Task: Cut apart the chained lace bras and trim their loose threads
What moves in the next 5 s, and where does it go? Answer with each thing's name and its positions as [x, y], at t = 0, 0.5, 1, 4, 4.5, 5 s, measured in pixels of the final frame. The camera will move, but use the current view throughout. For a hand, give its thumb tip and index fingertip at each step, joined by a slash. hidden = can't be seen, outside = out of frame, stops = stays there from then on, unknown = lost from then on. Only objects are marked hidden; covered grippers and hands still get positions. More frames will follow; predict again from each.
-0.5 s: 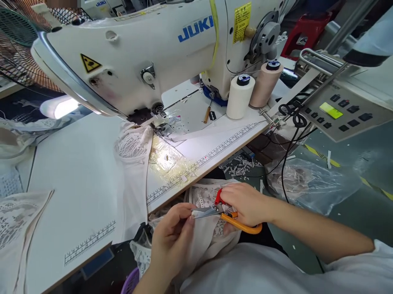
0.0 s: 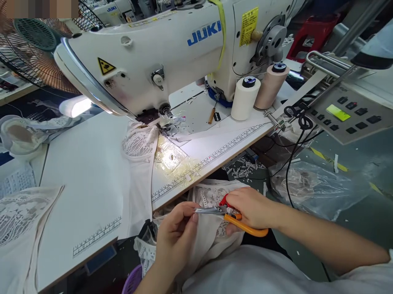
orange and red handled scissors: [227, 213] [230, 214] [236, 215] [187, 215] [146, 273] [149, 242]
white lace bra: [204, 237] [207, 233] [205, 245] [116, 251] [121, 281] outside

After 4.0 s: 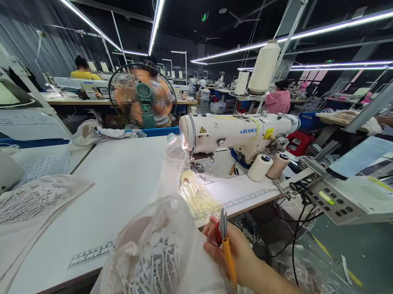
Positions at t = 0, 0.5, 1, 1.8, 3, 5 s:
orange and red handled scissors: [224, 238] [180, 289] [181, 259] [149, 254] [138, 267] [196, 272]
white lace bra: [157, 253] [155, 289] outside outside outside outside
right hand: [205, 246]/[207, 240] outside/[187, 291] [187, 264]/[190, 265] [158, 273]/[165, 256] [159, 267]/[162, 260] outside/[184, 276]

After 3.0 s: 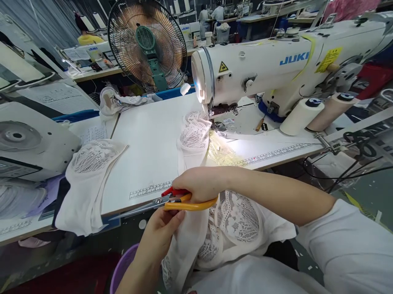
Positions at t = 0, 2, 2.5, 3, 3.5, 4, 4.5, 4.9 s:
orange and red handled scissors: [170, 200] [218, 207] [267, 189] [230, 230] [243, 218] [257, 213] [262, 214] [255, 225]
white lace bra: [187, 241] [196, 250] [220, 236] [221, 258] [215, 250] [216, 248] [223, 245] [219, 239]
left hand: [186, 209]/[185, 204] [186, 221]/[181, 206] [194, 228]/[201, 225] unknown
right hand: [187, 202]/[188, 197] [208, 224]/[208, 209] [251, 200]/[255, 197] [241, 231]/[240, 226] [245, 226]/[254, 221] [251, 226]/[260, 222] [251, 223]/[261, 222] [255, 221]/[250, 221]

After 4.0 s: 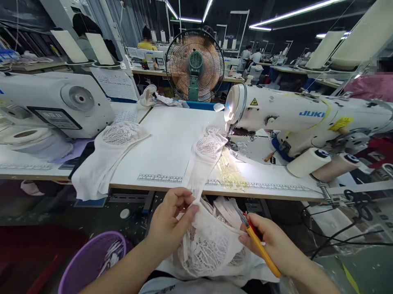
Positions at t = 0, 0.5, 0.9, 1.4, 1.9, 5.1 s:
orange and red handled scissors: [249, 229] [253, 232] [245, 236] [242, 230] [242, 232] [214, 150]
white lace bra: [206, 243] [212, 244] [212, 235] [209, 235] [207, 234] [136, 160]
left hand: [193, 206]/[190, 197] [194, 213]/[189, 213] [196, 208]/[189, 210] [193, 209]/[187, 209] [190, 210]/[183, 210] unknown
right hand: [241, 238]/[250, 239] [241, 236]/[250, 238] [245, 234]/[242, 231] [238, 235]/[239, 233] [241, 237]/[239, 232] [209, 160]/[213, 161]

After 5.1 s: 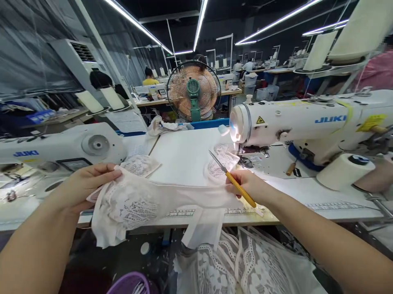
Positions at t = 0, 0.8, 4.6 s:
orange and red handled scissors: [229, 176] [226, 227] [244, 222]
white lace bra: [150, 203] [136, 188] [156, 189]
right hand: [225, 188]/[230, 188] [238, 221]/[234, 227] [251, 230]/[254, 227]

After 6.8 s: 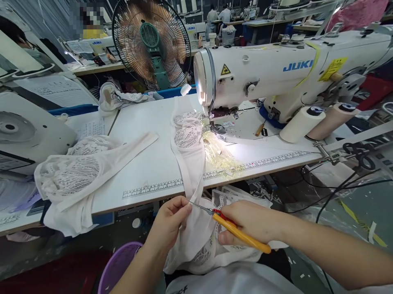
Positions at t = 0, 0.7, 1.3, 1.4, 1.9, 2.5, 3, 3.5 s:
orange and red handled scissors: [217, 216] [221, 204] [267, 197] [271, 192] [219, 234] [247, 235] [275, 244] [253, 204]
white lace bra: [193, 235] [201, 238] [220, 233] [219, 236] [215, 257] [204, 254] [225, 259] [236, 268]
left hand: [192, 204]/[186, 214] [204, 218]/[201, 220] [197, 221]/[201, 220] [192, 222]/[195, 223] [207, 238]/[214, 241] [173, 238]/[177, 242] [212, 223]/[211, 217] [226, 217]/[228, 201]
right hand: [215, 242]/[232, 230] [214, 231]/[230, 214] [260, 201]/[265, 201] [268, 199]/[274, 200] [232, 243]/[234, 237] [257, 238]/[250, 238] [264, 255]/[269, 255] [229, 216]/[234, 211]

